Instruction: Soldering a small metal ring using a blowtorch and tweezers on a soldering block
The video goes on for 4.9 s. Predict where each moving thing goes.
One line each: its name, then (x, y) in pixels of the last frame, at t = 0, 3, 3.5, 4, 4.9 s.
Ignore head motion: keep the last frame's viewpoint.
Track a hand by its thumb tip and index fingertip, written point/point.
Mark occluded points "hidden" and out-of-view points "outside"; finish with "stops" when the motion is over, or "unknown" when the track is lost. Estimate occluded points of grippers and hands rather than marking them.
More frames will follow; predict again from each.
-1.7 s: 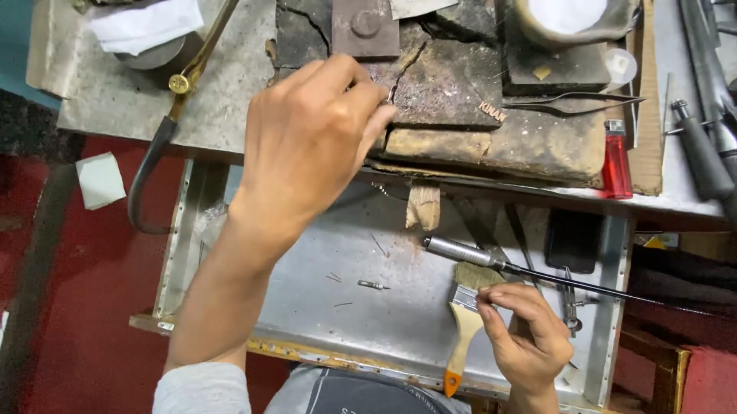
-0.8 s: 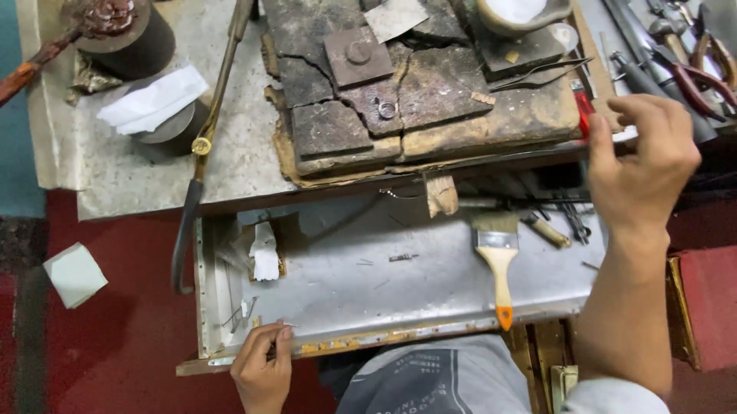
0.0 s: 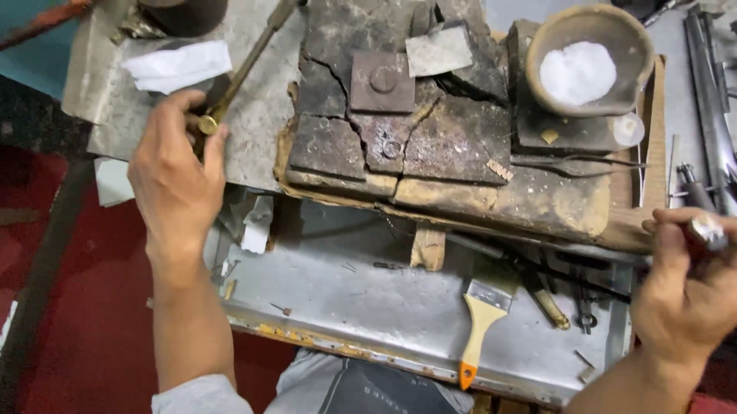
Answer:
brass blowtorch: (234, 86) (234, 169) (262, 165) (274, 171) (296, 185)
long steel tweezers: (640, 167) (596, 283) (536, 219) (538, 224) (534, 238)
red lighter: (702, 233) (648, 199) stops
left hand: (219, 126)/(195, 102) (99, 151)/(155, 158) (122, 147)/(172, 152) (141, 149)/(178, 151) (181, 149)/(209, 153)
right hand: (674, 225)/(690, 222) (628, 302)/(613, 292) (532, 211)/(548, 209) (533, 226)/(552, 217) (531, 244)/(544, 232)

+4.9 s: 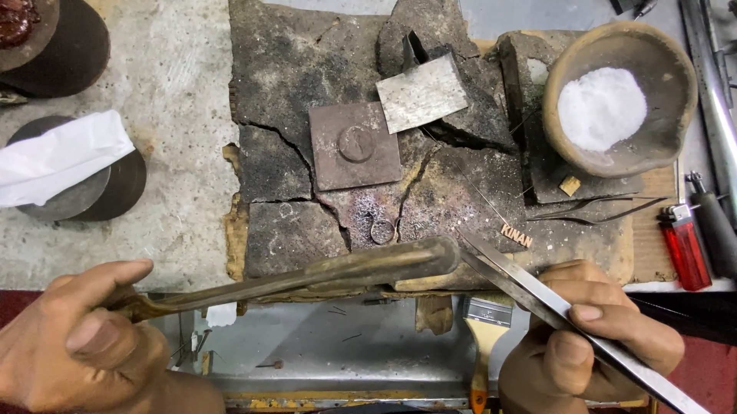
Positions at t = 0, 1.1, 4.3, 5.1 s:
brass blowtorch: (265, 285) (284, 282) (178, 303) (196, 302)
long steel tweezers: (572, 319) (580, 314) (553, 326) (480, 312)
left hand: (82, 302)/(133, 258) (86, 312)/(147, 257) outside/(14, 294) outside/(33, 284)
right hand: (574, 334)/(586, 313) (588, 330)/(604, 315) (605, 345)/(536, 299) (483, 323)/(506, 304)

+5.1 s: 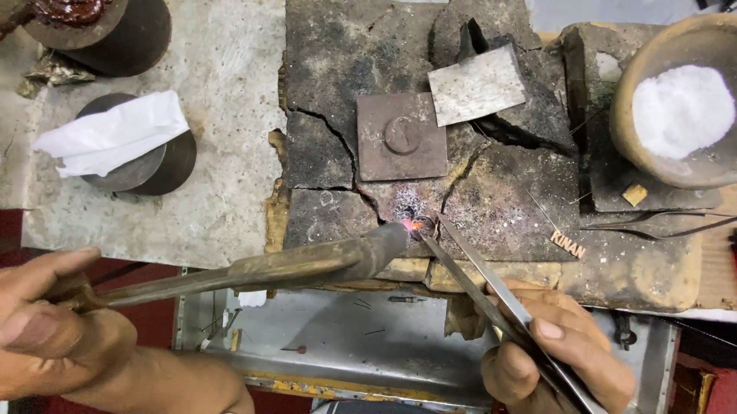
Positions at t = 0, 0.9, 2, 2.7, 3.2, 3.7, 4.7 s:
brass blowtorch: (225, 277) (245, 263) (241, 271) (244, 279) (243, 275) (241, 278) (230, 280)
left hand: (2, 325)/(82, 244) (36, 297)/(102, 242) (17, 319)/(89, 242) (15, 325)/(90, 246) (17, 318)/(93, 239) (9, 321)/(88, 247) (13, 321)/(84, 257)
right hand: (515, 329)/(542, 311) (530, 321)/(557, 309) (554, 326)/(504, 284) (520, 332)/(554, 311) (522, 344)/(551, 304) (520, 331)/(549, 312) (520, 339)/(556, 324)

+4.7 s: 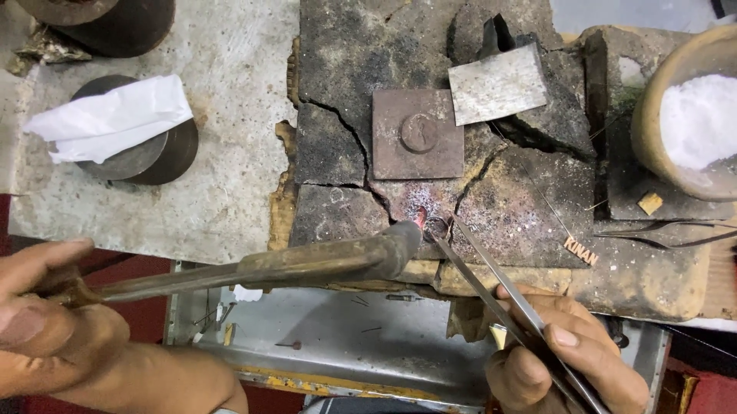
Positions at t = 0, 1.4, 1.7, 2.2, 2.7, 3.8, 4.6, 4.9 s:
brass blowtorch: (230, 275) (226, 242) (236, 246) (257, 255) (264, 245) stops
long steel tweezers: (519, 319) (538, 330) (535, 328) (522, 316) (515, 305) (497, 308) stops
left hand: (2, 315)/(77, 247) outside/(79, 226) outside/(85, 234) (20, 271)/(94, 219) (14, 276)/(99, 210) (14, 269)/(103, 205) (14, 265)/(92, 209) (16, 265)/(96, 206)
right hand: (530, 344)/(568, 331) (534, 348)/(570, 313) (586, 334)/(513, 306) (542, 337)/(577, 310) (530, 332)/(576, 310) (494, 332)/(554, 310) stops

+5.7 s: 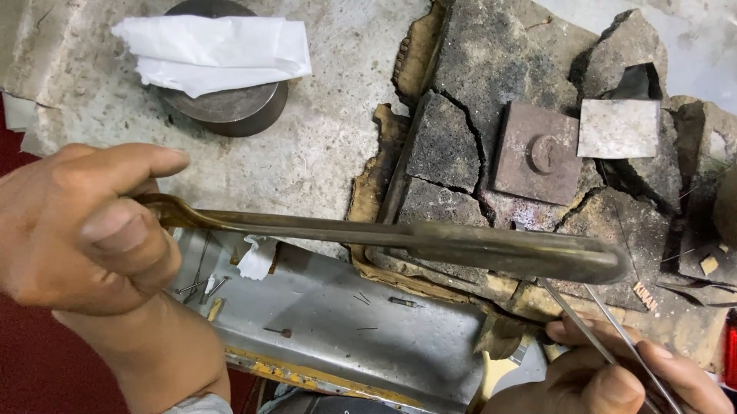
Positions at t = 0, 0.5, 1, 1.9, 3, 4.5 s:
left hand: (109, 207)/(167, 150) (121, 215)/(180, 151) (130, 215)/(185, 155) (102, 208)/(174, 156) (105, 211)/(162, 152) (111, 212)/(175, 155)

